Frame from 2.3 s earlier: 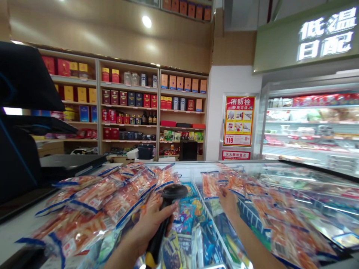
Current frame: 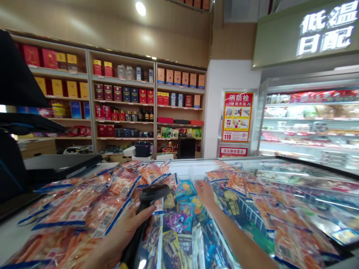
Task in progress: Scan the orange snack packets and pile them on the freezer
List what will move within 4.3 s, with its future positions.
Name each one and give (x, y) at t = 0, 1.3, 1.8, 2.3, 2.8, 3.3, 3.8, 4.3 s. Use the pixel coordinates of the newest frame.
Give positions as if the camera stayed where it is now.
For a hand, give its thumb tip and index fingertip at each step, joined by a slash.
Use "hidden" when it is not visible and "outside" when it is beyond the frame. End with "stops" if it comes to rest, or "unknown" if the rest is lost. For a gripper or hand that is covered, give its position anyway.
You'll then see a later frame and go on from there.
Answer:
black and yellow barcode scanner: (144, 218) (152, 233) (168, 239) (166, 238) (155, 238) (121, 243) (146, 233) (176, 217)
orange snack packet: (218, 176) (208, 186) (213, 182) (211, 182) (209, 183) (174, 197) (173, 197) hidden
left hand: (157, 205)/(152, 215) (165, 215)/(161, 226) (179, 228)/(175, 241) (178, 222)/(173, 233) (169, 222)/(166, 237) (137, 225)/(134, 239) (159, 219)/(155, 231) (186, 207)/(182, 218)
right hand: (196, 185)/(196, 182) (215, 189)/(215, 194) (218, 188)/(216, 191) (217, 188)/(216, 190) (214, 189)/(213, 191) (183, 197)/(182, 199) (201, 189)/(201, 186) (236, 188)/(239, 184)

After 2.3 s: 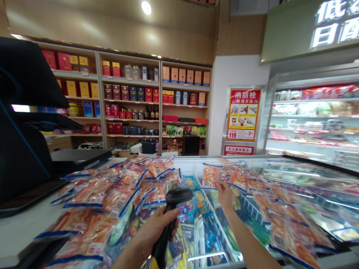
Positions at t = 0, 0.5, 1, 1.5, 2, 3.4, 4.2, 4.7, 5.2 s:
black and yellow barcode scanner: (169, 219) (160, 218) (133, 220) (153, 214) (179, 204) (262, 193) (272, 210) (276, 219) (305, 233)
orange snack packet: (212, 176) (209, 177) (177, 187) (176, 187) hidden hidden hidden hidden hidden
orange snack packet: hidden hidden hidden hidden hidden (239, 181) (221, 179) (209, 184) (200, 200)
left hand: (180, 207)/(176, 216) (172, 206)/(170, 218) (145, 207)/(143, 219) (164, 204)/(161, 214) (188, 196)/(184, 205) (239, 180)/(238, 181) (209, 185)/(207, 187) (194, 188)/(193, 190) unknown
right hand: (218, 182)/(217, 185) (215, 183)/(214, 186) (186, 189)/(185, 192) (203, 183)/(203, 180) (237, 183)/(241, 180) (260, 194)/(252, 188) (272, 199)/(265, 209) (275, 205)/(267, 216) (296, 216)/(294, 223)

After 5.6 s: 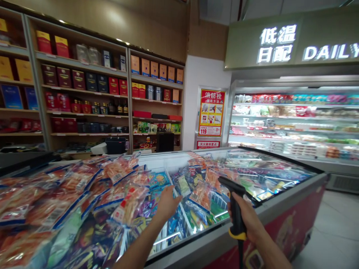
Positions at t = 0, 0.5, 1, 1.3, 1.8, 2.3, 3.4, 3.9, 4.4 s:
black and yellow barcode scanner: (236, 205) (222, 209) (197, 212) (194, 207) (205, 197) (219, 198) (216, 197) (190, 204) (200, 197)
orange snack packet: (202, 197) (190, 184) (171, 176) (158, 178) (124, 191) (111, 225) stops
orange snack packet: hidden hidden hidden hidden hidden hidden hidden (168, 172) (151, 176)
left hand: (178, 195)/(173, 187) (182, 190)/(180, 191) (163, 184)/(161, 185) (150, 185)/(149, 187) (109, 200)/(110, 198) (153, 190)/(157, 177) unknown
right hand: (231, 193)/(230, 199) (218, 196)/(215, 205) (194, 199)/(192, 209) (191, 195)/(190, 206) (202, 188)/(200, 198) (215, 190)/(215, 195) (213, 185)/(212, 195) (189, 190)/(184, 200) (199, 184)/(195, 192)

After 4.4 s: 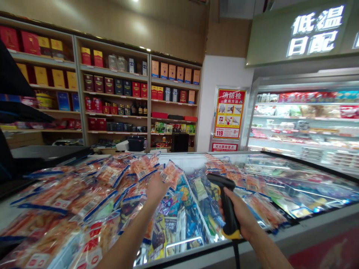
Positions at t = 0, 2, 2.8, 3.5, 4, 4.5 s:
black and yellow barcode scanner: (227, 203) (156, 204) (163, 207) (151, 205) (144, 207) (143, 208)
orange snack packet: (172, 175) (152, 177) stops
orange snack packet: hidden hidden (199, 176) (187, 179) (192, 184) (190, 178)
left hand: (169, 182)/(162, 174) (164, 193)/(163, 203) (174, 193)/(172, 202) (161, 190)/(160, 198) (152, 194)/(152, 201) (154, 192)/(152, 201)

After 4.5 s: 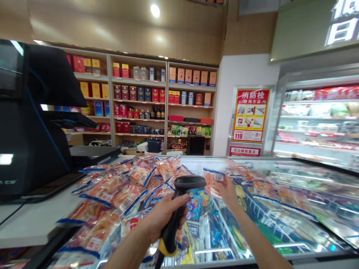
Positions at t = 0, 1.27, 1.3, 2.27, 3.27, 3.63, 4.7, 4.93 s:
black and yellow barcode scanner: (179, 209) (186, 206) (186, 207) (169, 205) (198, 208) (197, 215) (184, 208) (180, 207)
orange snack packet: hidden hidden hidden hidden (257, 186) (229, 177) (218, 180) (202, 183)
left hand: (188, 195)/(186, 204) (195, 195)/(191, 204) (195, 194)/(192, 203) (178, 188)/(176, 197) (207, 194)/(203, 202) (207, 201)/(202, 210) (193, 191)/(191, 200) (189, 190)/(187, 200)
right hand: (216, 183)/(218, 175) (218, 187)/(218, 185) (217, 187)/(218, 185) unknown

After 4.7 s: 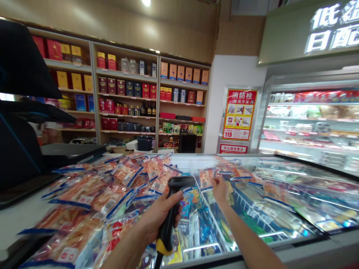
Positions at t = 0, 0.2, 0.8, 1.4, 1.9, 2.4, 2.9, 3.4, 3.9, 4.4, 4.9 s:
black and yellow barcode scanner: (172, 208) (168, 208) (184, 193) (186, 194) (181, 204) (182, 207) (174, 200) (185, 201) (199, 192) (190, 201) (191, 203)
orange snack packet: (208, 178) (193, 181) (191, 177) (191, 177) (191, 177) (191, 177) (191, 177) hidden hidden hidden hidden
orange snack packet: hidden hidden hidden (221, 174) (223, 169) (217, 170) (208, 169) (191, 172) (191, 172) (191, 172) hidden
orange snack packet: hidden hidden hidden (242, 172) (242, 172) (242, 172) (242, 172) (242, 172) (241, 173) (226, 174) (219, 178)
left hand: (182, 190)/(180, 200) (178, 189)/(176, 199) (191, 182)/(189, 191) (192, 182)/(191, 191) (189, 189)/(187, 199) (190, 190)/(188, 199) (185, 184)/(182, 194) (194, 185)/(190, 194) (206, 182)/(204, 193) (199, 185)/(196, 196) (201, 185)/(199, 195)
right hand: (214, 179)/(213, 180) (200, 180)/(198, 180) (232, 174)/(232, 170) (231, 181)/(230, 181) (226, 176)/(226, 177) (223, 176)/(223, 176) (215, 175)/(214, 175) (225, 173)/(224, 172) (247, 175)/(247, 177) (237, 184)/(236, 184) (231, 188)/(229, 189)

